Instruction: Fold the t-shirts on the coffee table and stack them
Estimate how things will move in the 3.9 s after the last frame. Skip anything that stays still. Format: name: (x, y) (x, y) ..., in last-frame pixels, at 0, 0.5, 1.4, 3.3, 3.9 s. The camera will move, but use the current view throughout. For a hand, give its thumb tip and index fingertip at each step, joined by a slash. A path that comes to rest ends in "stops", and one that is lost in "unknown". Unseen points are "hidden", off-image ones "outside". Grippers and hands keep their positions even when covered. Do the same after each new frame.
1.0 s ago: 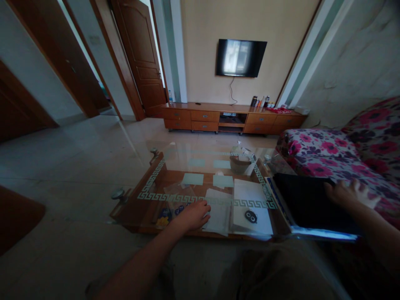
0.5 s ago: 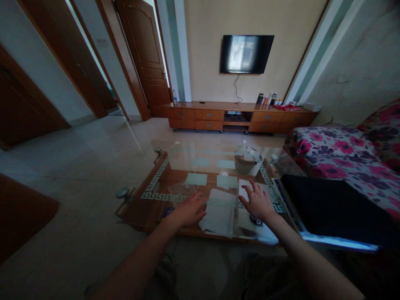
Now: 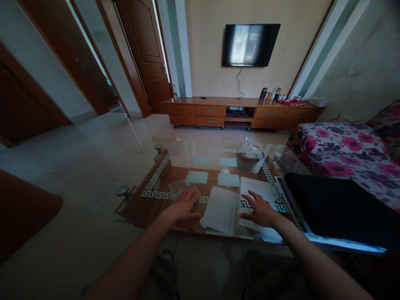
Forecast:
black t-shirt: (338, 208) (338, 208) (341, 211) (141, 173) (141, 173)
left hand: (200, 217)/(200, 195) (200, 219)/(200, 196) (198, 215)/(199, 199) (206, 219)/(206, 211) (206, 218)/(206, 209)
right hand: (241, 216)/(242, 196) (248, 206)/(247, 192) (319, 195)/(326, 197) unknown

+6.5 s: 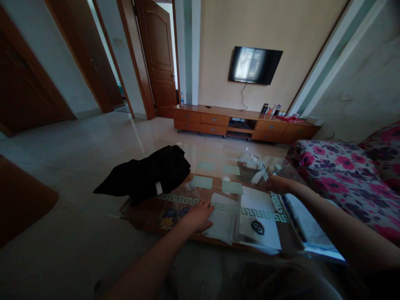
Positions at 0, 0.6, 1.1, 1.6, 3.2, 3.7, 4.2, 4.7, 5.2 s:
gray t-shirt: (308, 222) (312, 205) (316, 189) (166, 158) (160, 201) stops
blue t-shirt: hidden hidden (312, 221) (312, 221) (236, 137) (155, 175) stops
white t-shirt with dark print: hidden hidden hidden hidden (313, 223) (313, 223) (313, 223) (360, 206) (296, 178)
left hand: (211, 224)/(214, 213) (214, 223)/(214, 212) (214, 223)/(215, 210) (213, 223)/(214, 211) (210, 211)/(210, 207) (208, 212)/(208, 209) (211, 211)/(211, 209) (217, 209)/(217, 208) (264, 210)/(271, 200)

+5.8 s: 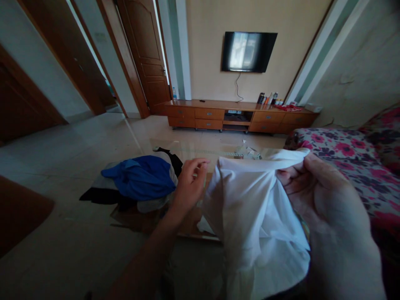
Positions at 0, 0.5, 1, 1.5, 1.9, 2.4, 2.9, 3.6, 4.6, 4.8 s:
white t-shirt with dark print: (258, 212) (248, 183) (218, 208) (235, 208) (229, 211) (228, 212) (234, 198) (240, 183) (228, 198) (226, 197)
left hand: (209, 167)/(206, 170) (231, 181)/(227, 192) (210, 167)/(219, 173) (239, 195)/(228, 188) (223, 176)/(226, 179) (227, 184)/(223, 176) (221, 179)/(222, 183) (167, 165)/(170, 166) (210, 171)/(215, 169) (198, 163)/(202, 163)
right hand: (306, 154)/(302, 161) (292, 160)/(293, 157) (232, 190)/(233, 193) (248, 172)/(250, 184) (241, 184)/(249, 185) (232, 187)/(232, 192) (262, 167)/(260, 171) (311, 158)/(316, 167) (260, 167)/(254, 173) (266, 163)/(262, 171)

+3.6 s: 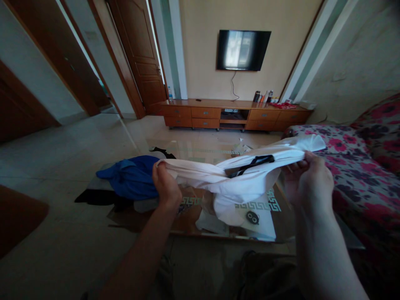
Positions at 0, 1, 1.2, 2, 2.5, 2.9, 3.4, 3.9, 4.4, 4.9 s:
white t-shirt with dark print: (236, 179) (226, 195) (223, 194) (213, 192) (217, 193) (223, 185) (219, 196) (244, 194) (244, 190) (245, 194)
left hand: (163, 163)/(166, 165) (206, 168)/(211, 166) (193, 161)/(198, 161) (164, 153)/(172, 152) (149, 152)/(158, 152) (150, 152)/(158, 151) (202, 166)/(213, 169) (218, 198)/(230, 186) (220, 179)/(220, 182) (216, 193)/(213, 192)
right hand: (301, 153)/(307, 161) (253, 162)/(248, 169) (259, 158)/(256, 166) (240, 180)/(235, 187) (250, 186)/(248, 182) (264, 169)/(266, 166) (219, 209)/(217, 173) (274, 155)/(251, 157) (296, 152)/(273, 147) (305, 152)/(290, 147)

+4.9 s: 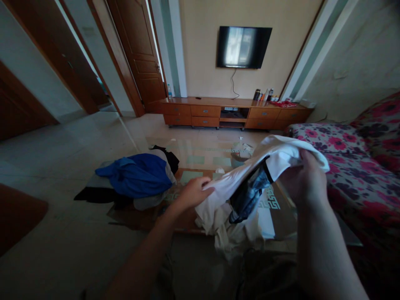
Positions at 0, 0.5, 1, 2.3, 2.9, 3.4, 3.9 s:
white t-shirt with dark print: (244, 192) (229, 209) (226, 211) (228, 207) stops
left hand: (215, 190)/(212, 189) (208, 179)/(212, 176) (208, 184)/(212, 174) (194, 177)/(190, 177) (194, 172)/(190, 169) (189, 173)/(189, 163) (186, 171)/(187, 172)
right hand: (304, 150)/(289, 145) (250, 187)/(249, 183) (239, 201)/(226, 197) (260, 184)/(259, 183) (257, 187)/(263, 191) (267, 171)/(259, 165) (263, 169)/(265, 155)

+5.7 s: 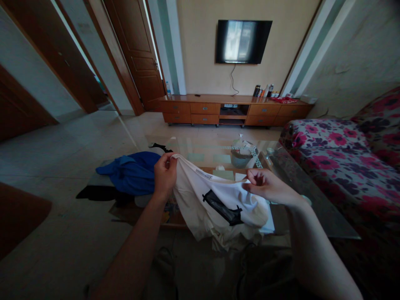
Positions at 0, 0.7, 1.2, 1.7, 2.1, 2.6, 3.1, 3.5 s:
right hand: (243, 187)/(257, 186) (244, 184)/(241, 174) (247, 172)/(248, 175) (247, 175)/(246, 175) (245, 174)/(250, 180) (264, 171)/(260, 168) (262, 177)/(264, 174) (260, 174)/(259, 177)

